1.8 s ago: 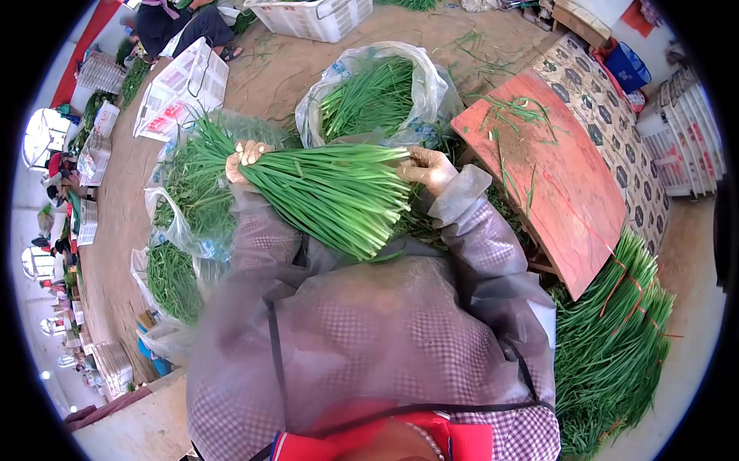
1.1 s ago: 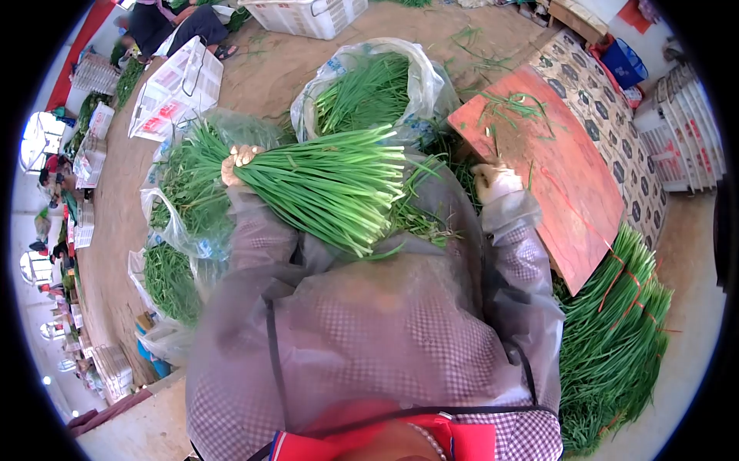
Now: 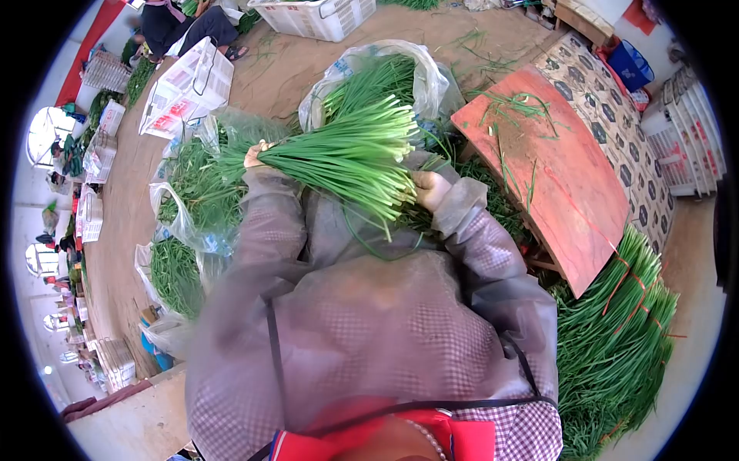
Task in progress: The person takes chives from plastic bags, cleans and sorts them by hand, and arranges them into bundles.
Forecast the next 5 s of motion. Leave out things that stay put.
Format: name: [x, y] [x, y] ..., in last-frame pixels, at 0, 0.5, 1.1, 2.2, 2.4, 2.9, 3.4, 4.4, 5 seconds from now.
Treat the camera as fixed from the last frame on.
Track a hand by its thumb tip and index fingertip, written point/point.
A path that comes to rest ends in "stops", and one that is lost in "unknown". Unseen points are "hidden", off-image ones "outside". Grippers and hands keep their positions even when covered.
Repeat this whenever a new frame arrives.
bunch of green chives: [328, 156] [321, 154] [321, 153] [316, 151] [312, 144] [315, 147] [313, 165] [301, 186] [305, 189]
left hand: [258, 144]/[261, 146] [257, 138]/[259, 143] [258, 145]/[257, 151] [253, 152]/[256, 153] [250, 157]/[258, 156] [255, 157]/[257, 159] [233, 162]/[233, 161] [219, 169]/[218, 165] [221, 169]/[222, 165]
right hand: [400, 191]/[392, 182] [385, 154]/[379, 151] [486, 196]/[496, 183] [349, 228]/[370, 184] [329, 176]/[340, 160] [493, 207]/[483, 206] [441, 164]/[433, 161] [435, 169]/[430, 174] [401, 181]/[398, 178]

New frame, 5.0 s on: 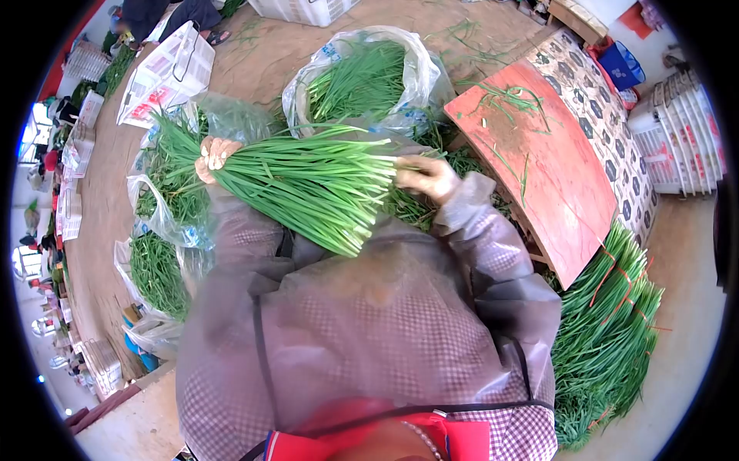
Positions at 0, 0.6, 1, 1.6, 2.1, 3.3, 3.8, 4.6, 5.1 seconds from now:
bunch of green chives: [294, 180] [289, 175] [298, 166] [284, 168] [272, 173] [270, 160] [270, 159] [276, 162] [280, 162]
left hand: [204, 159]/[204, 155] [197, 150]/[199, 147] [199, 137]/[203, 130] [189, 147]/[191, 142] [173, 157]/[174, 151] [214, 124]/[214, 114] [216, 125]/[219, 115] [219, 131]/[220, 123] [222, 128]/[223, 118]
right hand: [398, 173]/[394, 170] [448, 195]/[446, 185] [405, 162]/[394, 158] [365, 202]/[362, 201] [483, 199]/[489, 185] [327, 171]/[326, 137] [334, 156]/[338, 156] [349, 159]/[336, 147] [353, 151]/[355, 148]

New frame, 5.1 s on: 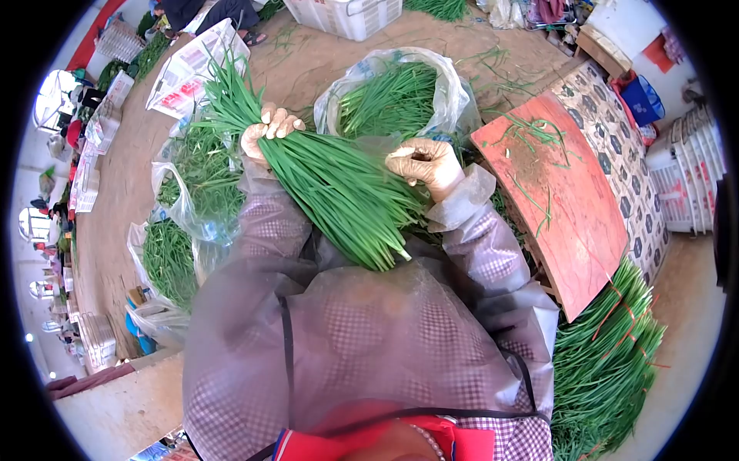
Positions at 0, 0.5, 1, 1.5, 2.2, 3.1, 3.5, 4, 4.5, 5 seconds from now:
bunch of green chives: [314, 171] [311, 172] [343, 168] [332, 147] [329, 152] [330, 153] [333, 151] [332, 153] [332, 151] [331, 142]
left hand: [263, 129]/[264, 120] [260, 133]/[261, 125] [278, 111]/[280, 108] [249, 111]/[250, 106] [261, 129]/[262, 132] [264, 133]/[265, 133] [270, 134]/[271, 132] [271, 133]/[271, 133] [266, 131]/[266, 134] [263, 118]/[264, 122]
right hand: [387, 168]/[388, 166] [392, 216]/[391, 215] [413, 135]/[394, 105] [426, 189]/[403, 174] [417, 208]/[409, 206] [432, 188]/[428, 182] [414, 167]/[410, 155] [455, 196]/[459, 184] [448, 188]/[444, 189] [377, 231]/[381, 211]

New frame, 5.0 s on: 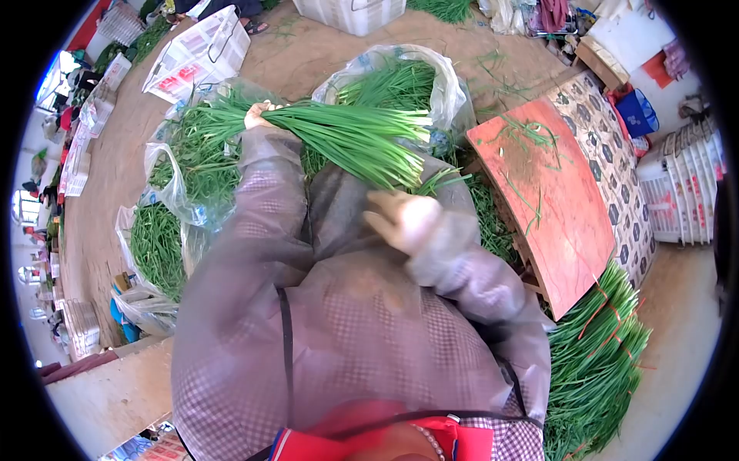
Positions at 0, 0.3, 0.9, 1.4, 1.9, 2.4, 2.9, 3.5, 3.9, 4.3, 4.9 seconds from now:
bunch of green chives: [330, 130] [327, 125] [349, 99] [486, 75] [563, 139] [575, 143] [574, 153] [567, 152] [571, 154] [572, 157] [604, 166]
left hand: [264, 102]/[265, 106] [265, 101]/[267, 103] [319, 44]/[315, 43] [533, 8]/outside [419, 191]/[413, 195] [472, 163]/[476, 150] [458, 128]/[461, 110] [447, 113]/[450, 122] [465, 148]/[471, 145] [482, 144]/[486, 146] [393, 151]/[391, 149]
right hand: [375, 216]/[379, 197] [370, 179]/[370, 175] [431, 173]/[459, 99] [475, 53]/[480, 25] [612, 111]/[608, 89] [629, 139]/[623, 119] [636, 159]/[633, 132] [629, 147]/[624, 124] [633, 153]/[630, 127] [629, 153]/[627, 129] [650, 176]/[648, 161]

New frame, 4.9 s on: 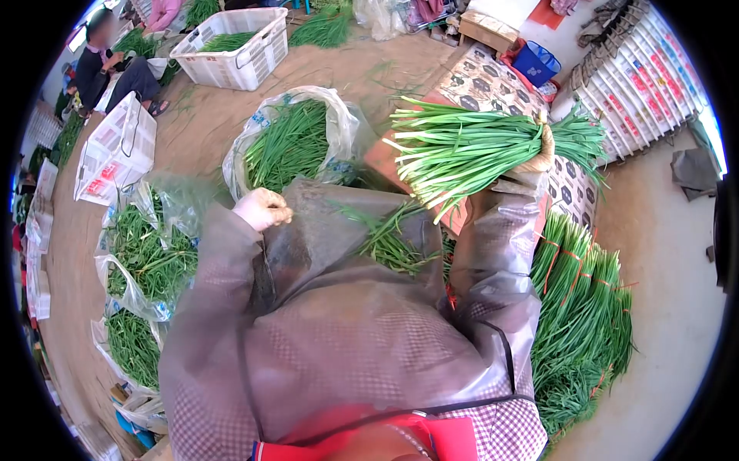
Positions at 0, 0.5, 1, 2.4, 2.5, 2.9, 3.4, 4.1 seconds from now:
bunch of green chives: [494, 142] [476, 139] [471, 140] [374, 192] [373, 185] [377, 166] [515, 115] [545, 147]
left hand: [295, 208]/[294, 206] [371, 187]/[370, 189] [361, 207]/[367, 191] [347, 185]/[370, 183] [347, 182]/[369, 180] [389, 180]/[396, 164] [522, 150]/[532, 128] [551, 159]/[545, 126]
right hand: [545, 131]/[539, 117] [531, 123]/[532, 107] [518, 119]/[516, 104] [418, 137]/[384, 138] [412, 141]/[379, 140] [367, 148]/[368, 115] [512, 114]/[514, 94] [561, 122]/[558, 115]

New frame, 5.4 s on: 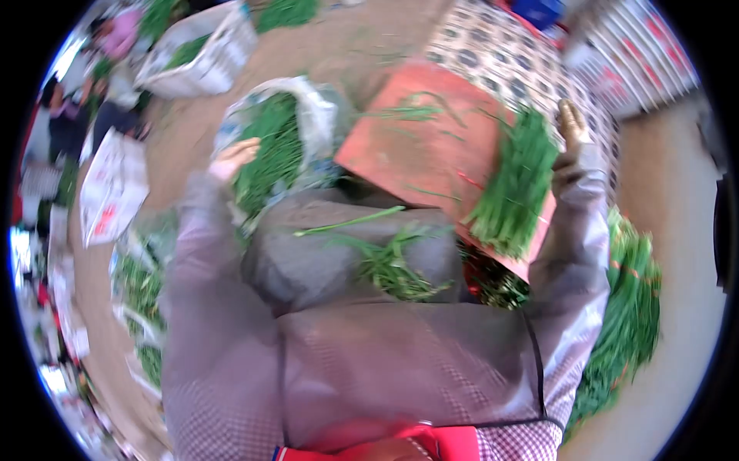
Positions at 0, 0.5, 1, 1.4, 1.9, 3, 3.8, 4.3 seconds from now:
bunch of untrimmed chives: hidden hidden hidden [257, 155] [267, 147] [242, 163] [162, 154] [394, 76]
left hand: [252, 154]/[258, 144] [238, 201]/[236, 192] [251, 170]/[230, 147] [251, 165]/[239, 151] [271, 174]/[257, 157] [242, 168]/[255, 163] [216, 170]/[212, 148] [400, 115]/[402, 70]
right hand: [547, 116]/[555, 102] [264, 172]/[267, 169] [259, 159]/[259, 165] [255, 158]/[256, 162] [263, 153]/[259, 159] [254, 184]/[259, 150] [170, 168]/[171, 127] [368, 109]/[364, 68]

